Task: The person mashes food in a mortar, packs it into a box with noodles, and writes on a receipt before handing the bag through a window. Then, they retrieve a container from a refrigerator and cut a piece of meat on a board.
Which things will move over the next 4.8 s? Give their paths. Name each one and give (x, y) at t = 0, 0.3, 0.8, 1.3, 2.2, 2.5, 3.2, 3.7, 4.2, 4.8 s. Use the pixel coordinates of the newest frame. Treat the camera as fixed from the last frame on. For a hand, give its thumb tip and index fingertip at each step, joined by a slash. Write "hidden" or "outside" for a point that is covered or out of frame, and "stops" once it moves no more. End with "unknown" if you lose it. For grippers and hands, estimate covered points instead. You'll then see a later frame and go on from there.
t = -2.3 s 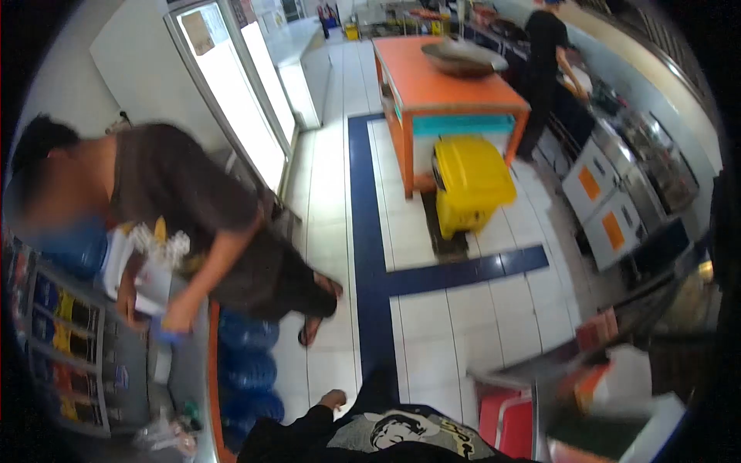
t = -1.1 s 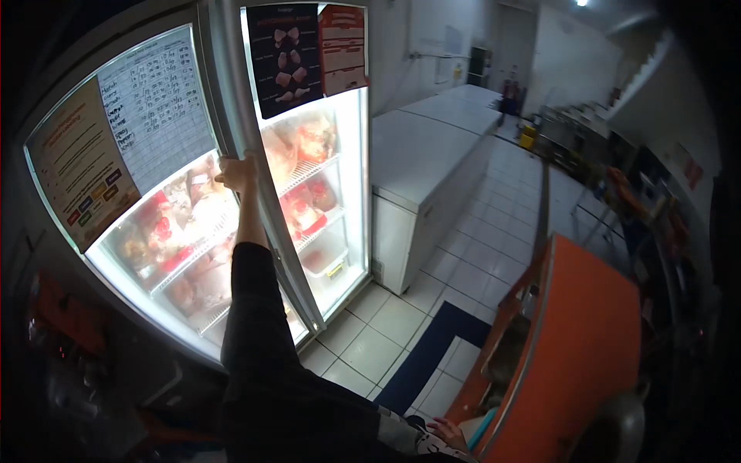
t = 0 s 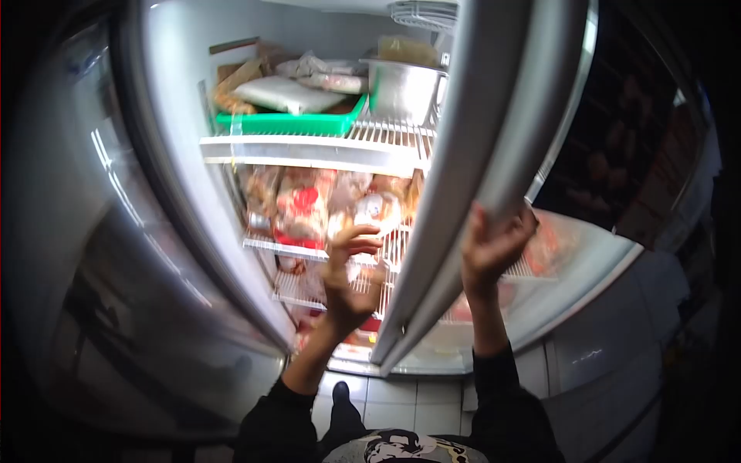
glass fridge door with dark poster: (567, 220) (654, 250) (653, 352) (633, 374) (661, 308) (661, 308) (661, 308) (661, 308) hidden hidden
steel container with orange sauce packets: hidden (485, 96) (485, 96) (492, 98) (505, 103) (504, 105) (609, 319) outside (126, 366) (54, 303)
left hand: (379, 264)/(365, 228) (443, 187)/(430, 142) (447, 186)/(436, 148) (443, 192)/(421, 155) (445, 185)/(406, 157) (446, 216)/(407, 182) outside outside (149, 418)/(149, 417) (52, 311)/(54, 309)
right hand: (476, 213)/(516, 204) (492, 230)/(528, 225) (495, 249)/(539, 247) (516, 309)/(549, 300) (531, 97)/(522, 105) (522, 89)/(521, 92) (612, 351)/(615, 327) outside (140, 371)/(140, 367) (57, 293)/(59, 296)

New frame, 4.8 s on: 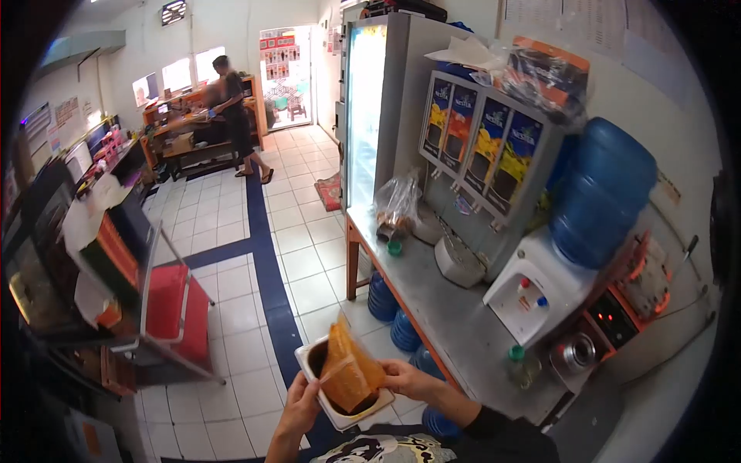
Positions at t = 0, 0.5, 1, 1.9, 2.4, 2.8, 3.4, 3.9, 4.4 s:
steel container with orange sauce packets: (345, 377) (266, 237) (236, 189) (144, 178) (90, 206) (62, 231) (52, 235) stops
white wrapping paper sheet: (465, 53) (440, 49) (389, 32) (167, 151) (118, 173) (73, 187) (57, 207) (52, 226) (53, 241)
left hand: (316, 378)/(321, 368) (254, 244)/(255, 248) (229, 195)/(228, 196) (143, 187)/(144, 188) (89, 210)/(91, 211) (62, 233)/(64, 236) (60, 213)/(59, 227) (59, 231)/(59, 235) (75, 241)/(78, 249)
right hand: (377, 375)/(371, 375) (447, 51)/(447, 38) (349, 62)/(353, 56) (174, 168)/(174, 169) (129, 188)/(130, 188) (85, 201)/(85, 201) (56, 221)/(57, 221) (56, 225)/(54, 236) (52, 241)/(51, 246)

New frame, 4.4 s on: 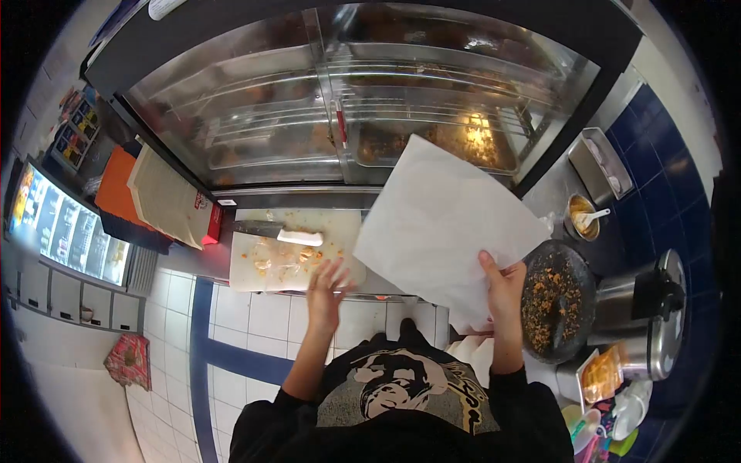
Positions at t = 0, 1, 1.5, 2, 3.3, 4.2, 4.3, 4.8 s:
white wrapping paper sheet: (446, 226) (508, 190) (480, 131) (485, 134) (481, 126) (464, 205) (457, 196) (307, 181)
left hand: (326, 268)/(329, 258) (371, 132)/(377, 136) (387, 83)/(368, 45) (395, 140)/(391, 97) (424, 174)/(393, 69) (411, 250)/(449, 146) (436, 220)/(440, 105) (146, 136)/(145, 138)
right hand: (487, 253)/(490, 241) (592, 188)/(583, 181) (558, 138)/(556, 104) (552, 173)/(556, 128) (555, 182)/(558, 135) (481, 165)/(470, 159) (475, 164)/(465, 159) (514, 246)/(505, 244)

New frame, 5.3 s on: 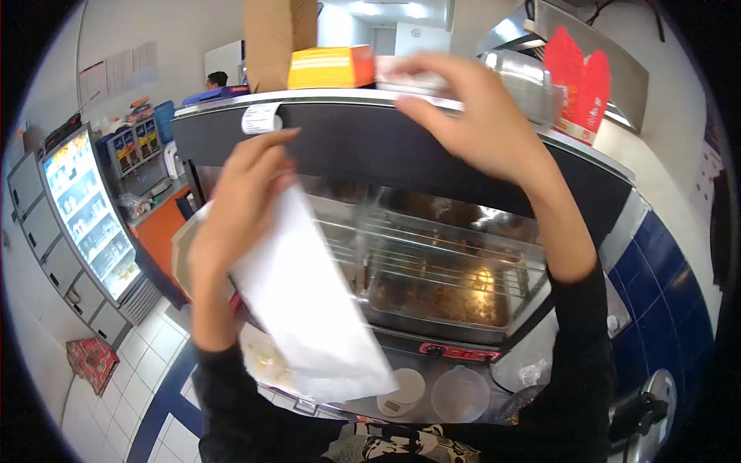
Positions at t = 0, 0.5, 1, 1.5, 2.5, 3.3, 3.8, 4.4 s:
white wrapping paper sheet: (310, 301) (329, 202) (279, 178) outside hidden hidden hidden hidden
orange, white and green takeout box: (331, 64) (345, 63) (381, 22) outside hidden outside stops
left hand: (280, 178)/(280, 170) (333, 133)/(330, 122) (317, 148)/(317, 132) (355, 375)/(377, 381) unknown
right hand: (406, 105)/(408, 84) (295, 61)/(323, 53) outside outside unknown

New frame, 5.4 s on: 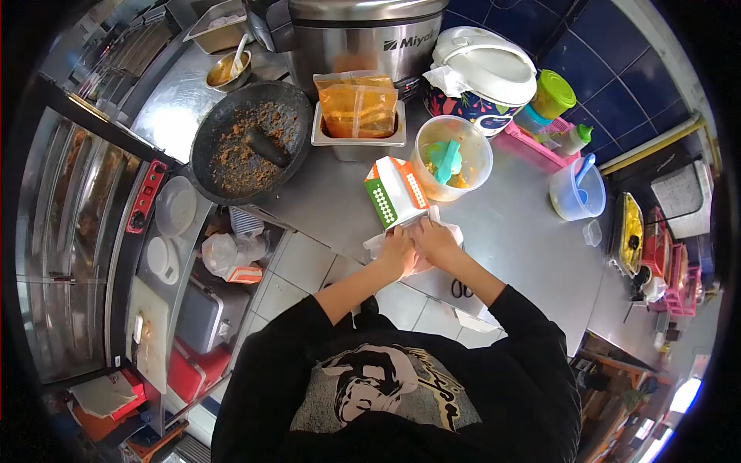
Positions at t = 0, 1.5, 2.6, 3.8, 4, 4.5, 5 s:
white wrapping paper sheet: (417, 245) (397, 237) stops
small orange sauce packet: hidden hidden hidden (166, 57) (205, 64) (212, 68) (193, 131)
left hand: (408, 255)/(405, 240) (163, 350)/(163, 347) (93, 396)/(85, 368) (122, 151)/(136, 150) (131, 150)/(141, 154) stops
right hand: (421, 244)/(416, 232) (158, 340)/(149, 336) (111, 390)/(105, 392) (135, 142)/(133, 138) (216, 61)/(213, 60) (214, 57)/(211, 56) (236, 58)/(232, 48)

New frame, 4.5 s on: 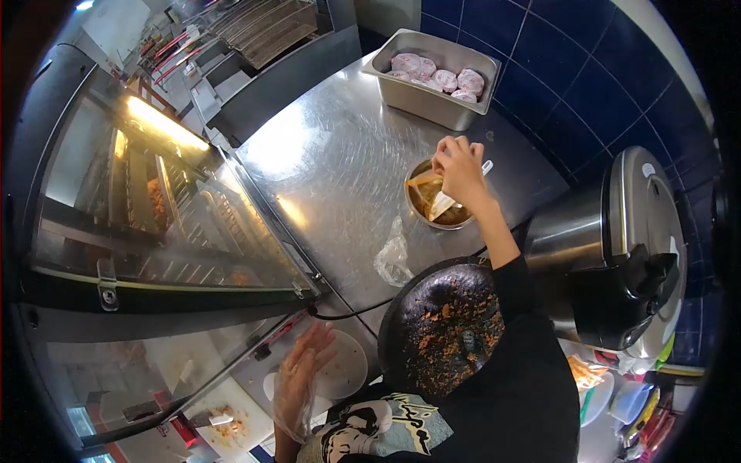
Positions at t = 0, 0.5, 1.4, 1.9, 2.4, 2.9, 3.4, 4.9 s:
small steel bowl: (441, 193) (441, 193) (441, 193) (442, 189) (450, 358) (430, 375) stops
white plastic rice paddle: (450, 197) (452, 197) (393, 248) stops
small orange sauce packet: (426, 182) (361, 251) stops
sliding glass door with red handle: (197, 353) (197, 353) (197, 353) (197, 353) (197, 353) (140, 351) (122, 412) (111, 425)
left hand: (310, 351)/(316, 326) (310, 359)/(316, 335) (301, 381)/(305, 357) (255, 411)/(262, 384) (173, 460)/(171, 444) outside outside (46, 275)/(36, 259)
right hand: (441, 173)/(440, 171) (471, 193)/(471, 174) (412, 244)/(399, 241) (471, 192)/(468, 194) (492, 356)/(488, 346) (150, 402)/(125, 400) (151, 457)/(128, 435) (264, 439)/(255, 439)

